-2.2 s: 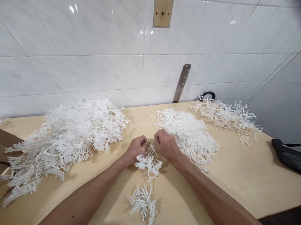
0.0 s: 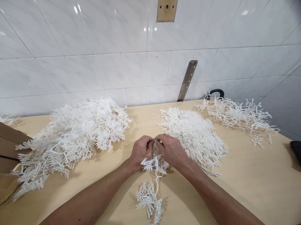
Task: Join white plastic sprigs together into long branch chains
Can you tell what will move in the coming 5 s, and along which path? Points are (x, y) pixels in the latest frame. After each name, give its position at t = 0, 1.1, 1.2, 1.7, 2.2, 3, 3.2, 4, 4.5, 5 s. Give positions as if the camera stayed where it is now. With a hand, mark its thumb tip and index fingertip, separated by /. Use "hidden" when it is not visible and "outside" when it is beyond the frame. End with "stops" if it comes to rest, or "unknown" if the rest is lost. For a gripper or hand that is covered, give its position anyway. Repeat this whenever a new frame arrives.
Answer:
white plastic branch with leafy sprigs: (155, 176) (155, 176) (155, 176) (155, 176) (155, 174) (156, 174) (156, 174) (156, 175) (156, 174) (154, 170)
left hand: (152, 142)/(154, 144) (153, 141)/(153, 146) (153, 141)/(152, 146) (150, 141)/(152, 145) (151, 138)/(150, 143) (153, 140)/(152, 144) (153, 140)/(153, 143) (154, 140)/(153, 146) (153, 137)/(152, 142) (147, 131)/(149, 138)
right hand: (158, 140)/(155, 142) (158, 141)/(157, 145) (158, 141)/(157, 145) (159, 140)/(158, 144) (187, 125)/(187, 123) (156, 142)/(155, 142) (157, 141)/(155, 143) (159, 142)/(158, 146) (183, 124)/(183, 126) (167, 131)/(166, 131)

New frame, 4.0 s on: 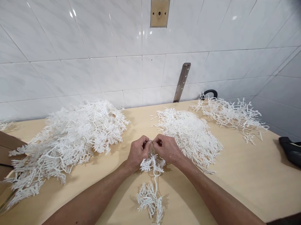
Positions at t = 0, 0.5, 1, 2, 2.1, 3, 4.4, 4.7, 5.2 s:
white plastic branch with leafy sprigs: (153, 176) (153, 174) (152, 170) (148, 168) (148, 167) (150, 166) (144, 154) stops
left hand: (151, 141)/(150, 146) (150, 138)/(149, 143) (144, 132)/(146, 139) (139, 128)/(144, 135) (138, 127)/(144, 135) (154, 144)/(147, 149) (145, 129)/(142, 137) (143, 129)/(141, 135) (150, 134)/(145, 140)
right hand: (155, 143)/(154, 146) (178, 124)/(179, 126) (163, 131)/(163, 131) (151, 138)/(152, 147) (152, 137)/(152, 146) (155, 133)/(154, 142) (152, 139)/(150, 140) (154, 135)/(155, 141) (155, 133)/(157, 140)

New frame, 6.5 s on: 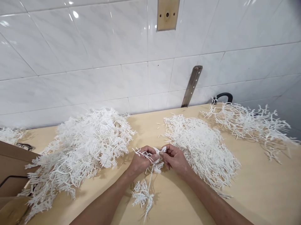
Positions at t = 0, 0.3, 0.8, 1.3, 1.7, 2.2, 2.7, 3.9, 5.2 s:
white plastic branch with leafy sprigs: (152, 170) (152, 171) (151, 172) (153, 170) (152, 171) (152, 170) (151, 174) (147, 174) (147, 174)
left hand: (159, 156)/(156, 156) (157, 153)/(156, 153) (157, 153)/(158, 154) (155, 151)/(154, 154) (155, 151)/(153, 153) (155, 150)/(153, 152) (158, 156)/(157, 155) (153, 153)/(150, 155) (148, 143)/(150, 149)

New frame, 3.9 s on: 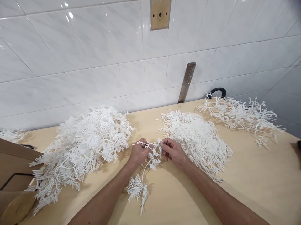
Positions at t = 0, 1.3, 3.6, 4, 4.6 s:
left hand: (152, 146)/(149, 148) (146, 136)/(149, 143) unknown

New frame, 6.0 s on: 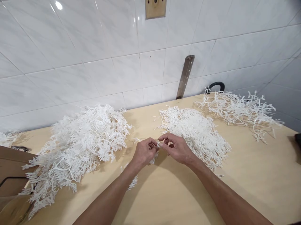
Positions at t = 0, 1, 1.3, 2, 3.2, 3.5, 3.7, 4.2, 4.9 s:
white plastic branch with leafy sprigs: (149, 161) (141, 154) (141, 154) (141, 151) (139, 147) (139, 146) (138, 147) (140, 145) (142, 143)
left hand: (158, 147)/(158, 147) (158, 147)/(160, 143) (158, 148)/(159, 144) (160, 146)/(161, 153) (156, 145)/(158, 140) (157, 143)/(160, 146) (157, 144)/(158, 146) (159, 144)/(159, 146) (160, 145)/(159, 149)
right hand: (160, 144)/(159, 141) (162, 138)/(162, 142) (162, 137)/(162, 142) (161, 138)/(161, 142) (161, 142)/(160, 140) (161, 141)/(159, 141) (160, 142)/(158, 141) (161, 141)/(161, 144) (163, 142)/(161, 144)

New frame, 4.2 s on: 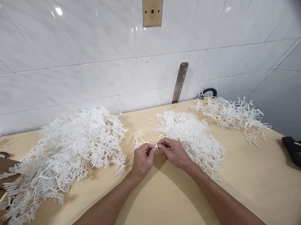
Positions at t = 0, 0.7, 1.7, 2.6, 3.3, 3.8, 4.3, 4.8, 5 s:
left hand: (156, 148)/(156, 151) (157, 149)/(156, 153) (155, 147)/(154, 151) (155, 148)/(156, 152) (156, 148)/(158, 152) (156, 149)/(156, 154) (155, 148)/(154, 155) (154, 149)/(154, 154) (157, 151)/(156, 157)
right hand: (158, 145)/(158, 148) (160, 145)/(158, 148) (169, 135)/(170, 137) (160, 145)/(157, 147) (159, 146)/(158, 149) (160, 148)/(159, 150) (159, 147)/(157, 149) (158, 147)/(157, 150) (165, 142)/(164, 144)

